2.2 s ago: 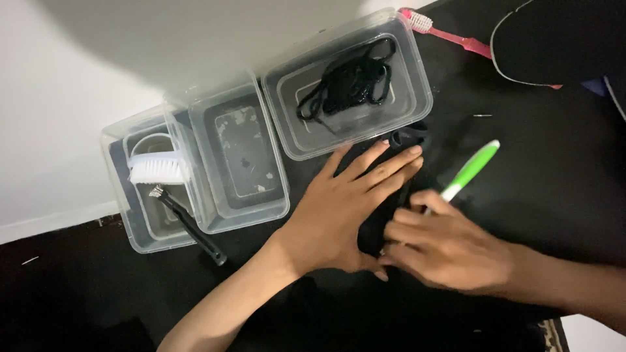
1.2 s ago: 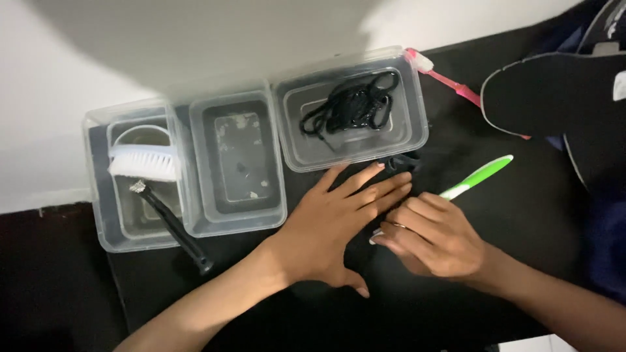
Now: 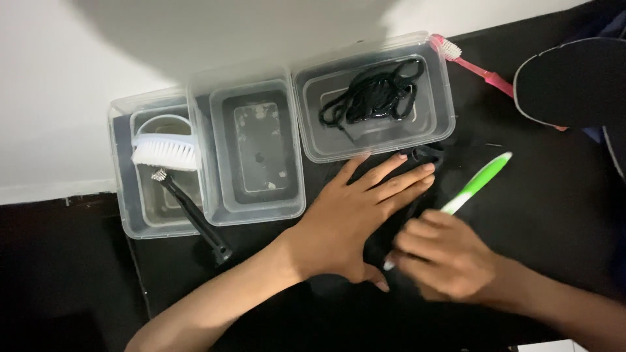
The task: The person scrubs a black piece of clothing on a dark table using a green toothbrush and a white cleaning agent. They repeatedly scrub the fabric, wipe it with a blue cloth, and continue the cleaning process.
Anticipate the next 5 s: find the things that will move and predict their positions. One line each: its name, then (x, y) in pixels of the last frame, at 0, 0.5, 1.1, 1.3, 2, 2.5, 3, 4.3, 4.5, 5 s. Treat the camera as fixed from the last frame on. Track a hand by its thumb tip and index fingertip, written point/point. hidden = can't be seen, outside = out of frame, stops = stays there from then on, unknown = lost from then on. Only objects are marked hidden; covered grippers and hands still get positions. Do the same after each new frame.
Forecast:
green and white toothbrush: (449, 209) (492, 178) (447, 223) (504, 172) (466, 243) (511, 192) (525, 179) (481, 216) (509, 206) (498, 209)
black shoelace: (411, 210) (408, 209) (414, 208) (410, 212) (410, 210) (405, 218) (427, 201) (420, 216) (412, 222) (413, 216)
left hand: (385, 297)/(430, 179) (384, 296)/(429, 177) (382, 297)/(431, 176) (385, 298)/(430, 178) (384, 295)/(429, 179) (385, 297)/(428, 177) (391, 287)/(425, 205) (396, 291)/(438, 187) (394, 294)/(438, 185) (392, 295)/(435, 184)
right hand: (397, 253)/(400, 258) (426, 226)/(429, 228) (397, 262)/(395, 262) (430, 219)/(434, 205) (398, 270)/(400, 265) (423, 212)/(432, 212) (453, 176)/(461, 182) (414, 253)/(413, 252) (422, 231)/(429, 226) (424, 236)/(419, 232)

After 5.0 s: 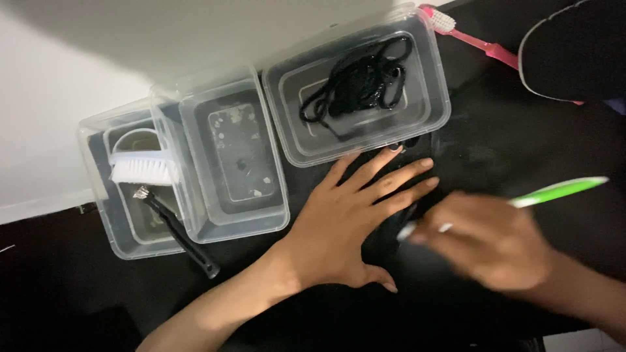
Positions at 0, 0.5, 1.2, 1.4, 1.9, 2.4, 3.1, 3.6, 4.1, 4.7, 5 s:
green and white toothbrush: (504, 205) (474, 218) (469, 231) (516, 208) (477, 237) (496, 195) (477, 206) (511, 181) (511, 194) (487, 206) (468, 227)
right hand: (423, 239)/(418, 234) (406, 248)/(408, 256) (400, 262)/(403, 262) (434, 221)/(431, 220) (410, 268)/(415, 269) (418, 223)/(418, 224) (404, 238)/(412, 246) (416, 215)/(436, 218) (432, 219)/(424, 217) (402, 240)/(412, 239) (391, 263)/(404, 263)

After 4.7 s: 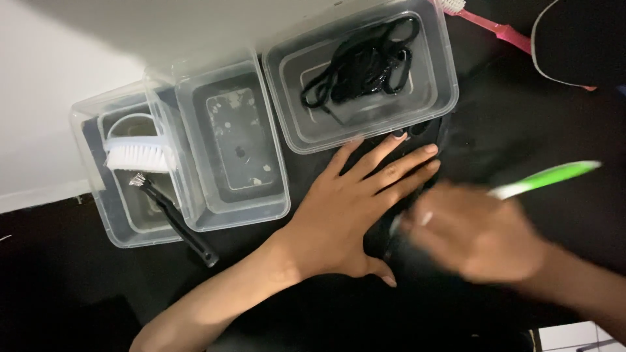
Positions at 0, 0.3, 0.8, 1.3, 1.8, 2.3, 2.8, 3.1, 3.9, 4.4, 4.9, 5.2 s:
green and white toothbrush: (497, 194) (477, 216) (536, 172) (564, 159) (555, 173) (515, 180) (523, 204) (520, 210) (491, 239) (499, 230) (495, 238) (516, 222)
black shoelace: (414, 199) (416, 198) (415, 204) (421, 181) (441, 188) (430, 189) (432, 196) (420, 196) (420, 200) (421, 200) (411, 204) (410, 206)
left hand: (392, 293)/(432, 165) (392, 291)/(434, 165) (395, 292)/(437, 166) (400, 271)/(414, 215) (411, 264)/(445, 200) (412, 260)/(447, 189) (395, 204)/(453, 171) (382, 200)/(448, 168) (419, 235)/(447, 165) (423, 262)/(451, 165) (392, 195)/(442, 164) (381, 196)/(442, 164)
right hand: (408, 229)/(418, 228) (396, 253)/(409, 252) (437, 206)/(441, 199) (459, 172)/(465, 180) (471, 197)/(477, 195) (443, 210)/(426, 215) (436, 219)/(438, 215) (423, 235)/(424, 219) (434, 292)/(412, 287) (420, 249)/(417, 236) (408, 249)/(419, 249) (437, 238)/(427, 225)

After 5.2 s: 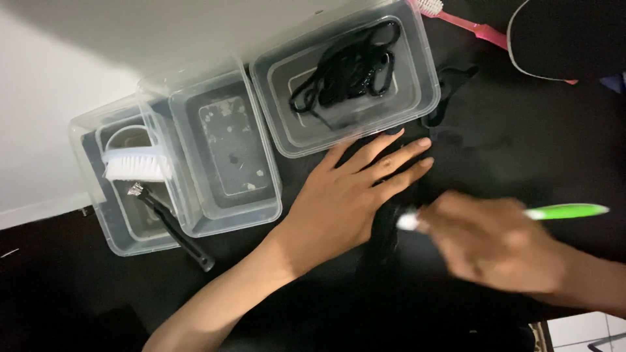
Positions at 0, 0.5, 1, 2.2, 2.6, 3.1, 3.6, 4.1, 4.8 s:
green and white toothbrush: (505, 215) (490, 219) (519, 166) (501, 187) (495, 185) (474, 184) (493, 193) (499, 189) (530, 164)
black shoelace: (401, 203) (404, 200) (408, 196) (413, 197) (411, 196) (404, 202) (402, 205) (402, 205) (413, 199)
left hand: (372, 195)/(430, 161) (404, 230)/(430, 160) (390, 282)/(430, 159) (406, 287)/(430, 159) (405, 286)/(431, 159) (405, 287)/(431, 160) (400, 287)/(429, 161) stops
right hand: (429, 234)/(419, 222) (436, 259)/(439, 257) (440, 197)/(421, 199) (417, 233)/(429, 230) (427, 224)/(411, 218) (413, 219)/(395, 218) (392, 223)/(406, 208) (385, 246)/(406, 185) (461, 222)/(426, 198)

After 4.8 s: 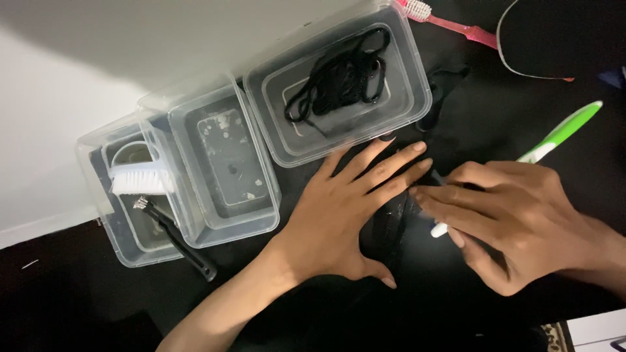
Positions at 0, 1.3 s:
green and white toothbrush: (518, 165) (466, 199)
black shoelace: (406, 203) (392, 224)
left hand: (398, 293)/(424, 164) (367, 262)/(372, 239)
right hand: (453, 225)/(418, 202) (401, 235)/(396, 233)

